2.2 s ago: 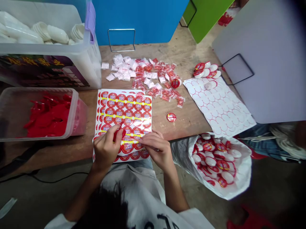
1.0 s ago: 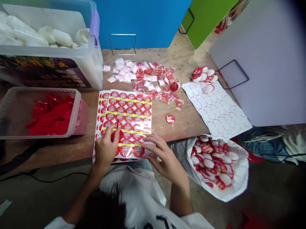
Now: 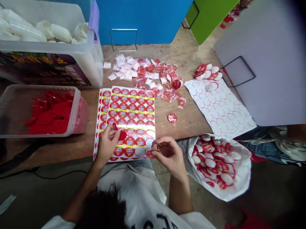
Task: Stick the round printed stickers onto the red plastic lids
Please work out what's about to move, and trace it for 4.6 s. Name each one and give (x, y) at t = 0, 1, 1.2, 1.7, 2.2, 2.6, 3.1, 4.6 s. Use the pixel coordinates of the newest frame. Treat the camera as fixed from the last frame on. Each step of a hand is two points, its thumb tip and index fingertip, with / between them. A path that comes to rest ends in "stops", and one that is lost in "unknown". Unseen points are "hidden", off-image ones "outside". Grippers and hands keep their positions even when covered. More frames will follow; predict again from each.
red plastic lid: (121, 135) (133, 140) (132, 142) (135, 142) (136, 141) (129, 141) (126, 138) (131, 145)
round printed sticker: (150, 154) (134, 141) (133, 143) (135, 142) (136, 141) (129, 141) (126, 138) (131, 145)
left hand: (120, 131)/(116, 131) (132, 138)/(132, 136) (132, 138)/(133, 137) (132, 140)/(134, 137) (135, 144)/(135, 142) (129, 141)/(128, 138) (127, 137)/(123, 136) (129, 144)/(127, 144)
right hand: (152, 153)/(157, 145) (136, 142)/(136, 134) (136, 144)/(135, 136) (135, 143)/(136, 136) (137, 143)/(138, 137) (140, 142)/(138, 140) (135, 149)/(127, 140) (133, 148)/(136, 148)

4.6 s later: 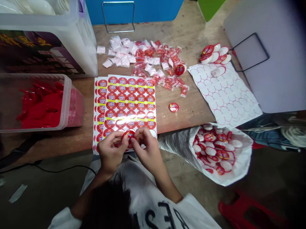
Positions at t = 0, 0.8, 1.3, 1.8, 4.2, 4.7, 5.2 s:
red plastic lid: (129, 137) (135, 133) (174, 107) stops
round printed sticker: (129, 137) (135, 133) (174, 107) stops
left hand: (128, 136)/(126, 136) (128, 135)/(129, 134) (100, 135)/(104, 132) (47, 108)/(46, 105) (56, 104)/(51, 102) unknown
right hand: (131, 139)/(135, 140) (138, 135)/(141, 135) (174, 110)/(175, 115) (162, 120)/(161, 119) (140, 139)/(136, 137) stops

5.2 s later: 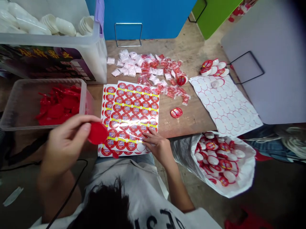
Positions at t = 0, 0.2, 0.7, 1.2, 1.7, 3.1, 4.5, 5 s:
red plastic lid: (98, 134) (124, 139) (129, 145) (131, 148) (128, 136) (132, 139) (134, 138) (129, 138)
round printed sticker: hidden hidden hidden (136, 137) (150, 137) (132, 139) (134, 138) (129, 138)
left hand: (99, 125)/(104, 125) (122, 132)/(125, 133) (128, 139)/(134, 137) (130, 141)/(136, 133) (128, 138)/(127, 130) (127, 133)/(134, 127) (135, 138)/(138, 127) (128, 134)/(127, 124)
right hand: (144, 143)/(140, 140) (144, 141)/(141, 141) (153, 130)/(152, 131) (140, 138)/(139, 135) (153, 134)/(155, 134) (135, 138)/(137, 139) (137, 138)/(138, 138) (137, 146)/(130, 136)

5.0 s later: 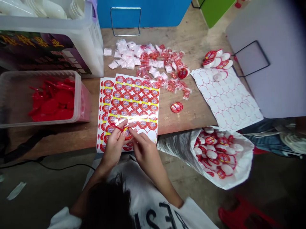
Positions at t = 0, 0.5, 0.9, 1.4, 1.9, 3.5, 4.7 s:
red plastic lid: (128, 134) (126, 132) (130, 132) (135, 141) (136, 137) (178, 107) (181, 103)
round printed sticker: (128, 134) (126, 132) (130, 132) (133, 134) (136, 137) (178, 107) (181, 103)
left hand: (126, 130)/(126, 119) (129, 130)/(127, 119) (127, 130)/(132, 122) (139, 142)/(143, 143) (136, 137)/(141, 131) (100, 129)/(103, 123) (51, 95)/(52, 86)
right hand: (136, 142)/(128, 132) (141, 140)/(133, 133) (137, 144)/(127, 140) (133, 143)/(133, 139) (137, 140)/(141, 142) (179, 110)/(180, 112) (133, 140)/(131, 128)

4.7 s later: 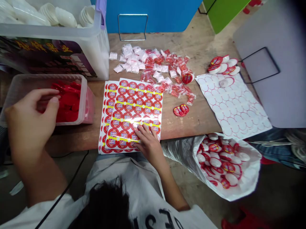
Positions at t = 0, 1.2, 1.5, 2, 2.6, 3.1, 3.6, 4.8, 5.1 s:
red plastic lid: hidden (90, 110) (113, 115) (112, 115) (111, 116) (111, 114) (112, 115) (133, 143) (135, 142)
round printed sticker: hidden hidden hidden hidden (138, 140) (139, 140) (162, 149) (136, 142) (135, 142)
left hand: (59, 99)/(60, 90) (113, 132)/(103, 107) (126, 141)/(119, 114) (124, 140)/(117, 113) (124, 139)/(117, 113) (125, 138)/(118, 112) (122, 136)/(117, 114) (132, 141)/(125, 135) (133, 140)/(126, 137)
right hand: (135, 144)/(134, 132) (148, 140)/(139, 138) (148, 143)/(138, 141) (146, 144)/(137, 144) (147, 143)/(140, 146) (145, 144)/(138, 141) (166, 149)/(166, 149) (138, 141)/(141, 136) (138, 141)/(143, 141)

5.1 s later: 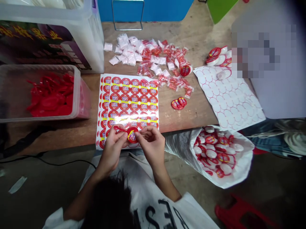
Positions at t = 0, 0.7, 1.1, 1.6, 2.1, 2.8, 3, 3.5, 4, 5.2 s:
red plastic lid: (132, 135) (134, 134) (132, 133) (131, 134) (133, 134) (133, 133) (134, 134) (132, 136) (135, 139) (137, 141)
round printed sticker: (132, 135) (134, 134) (132, 133) (131, 134) (133, 134) (133, 133) (134, 134) (132, 136) (135, 139) (137, 141)
left hand: (130, 132)/(124, 130) (135, 135)/(132, 129) (132, 133)/(128, 125) (131, 133)/(125, 122) (128, 133)/(128, 128) (132, 134)/(132, 128) (130, 132)/(131, 130) (133, 132)/(130, 134) (133, 139)/(130, 139) (135, 144)/(132, 143)
right hand: (135, 134)/(140, 133) (137, 132)/(145, 137) (143, 141)/(132, 134) (145, 142)/(133, 134) (139, 145)/(126, 143) (137, 138)/(136, 137) (136, 139)/(141, 137) (138, 137)/(140, 134) (137, 137)/(137, 135) (134, 141)/(136, 143)

